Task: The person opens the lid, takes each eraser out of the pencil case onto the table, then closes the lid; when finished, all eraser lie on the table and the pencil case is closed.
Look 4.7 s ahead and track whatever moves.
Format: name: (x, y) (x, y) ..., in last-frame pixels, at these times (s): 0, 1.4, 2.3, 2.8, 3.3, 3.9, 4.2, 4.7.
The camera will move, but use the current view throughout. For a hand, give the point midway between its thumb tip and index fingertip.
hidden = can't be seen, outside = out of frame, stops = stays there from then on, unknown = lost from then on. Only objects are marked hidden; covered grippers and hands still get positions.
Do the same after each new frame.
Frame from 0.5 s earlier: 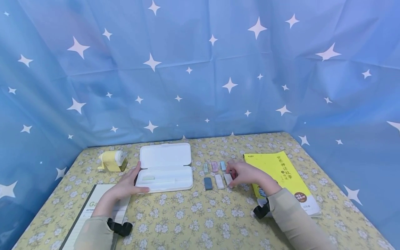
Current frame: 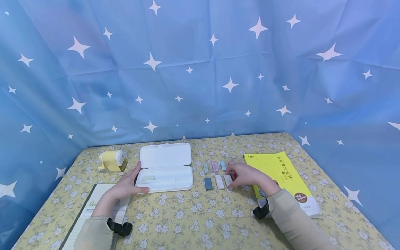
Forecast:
pale green eraser: (148, 178) (148, 178) (148, 178) (148, 178) (148, 177) (149, 173) (153, 170) (159, 169)
right hand: (232, 182) (186, 165) (155, 173) (153, 176) (153, 178) (154, 173) (158, 170) (163, 169)

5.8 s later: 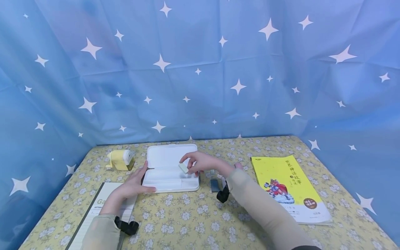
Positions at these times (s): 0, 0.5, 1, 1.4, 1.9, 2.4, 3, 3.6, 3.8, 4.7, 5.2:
pale green eraser: (184, 167) (200, 171) (222, 176) (237, 175) (242, 177) (243, 181) stops
right hand: (187, 168) (204, 171) (226, 177) (242, 175) (248, 178) (248, 181) (249, 183) (242, 173) (228, 164) (199, 144) (198, 145)

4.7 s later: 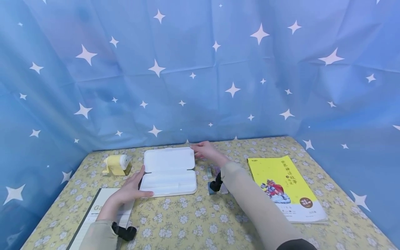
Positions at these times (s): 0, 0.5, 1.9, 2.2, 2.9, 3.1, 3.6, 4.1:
right hand: (196, 146) (195, 148) (191, 163) (191, 169) (190, 181) stops

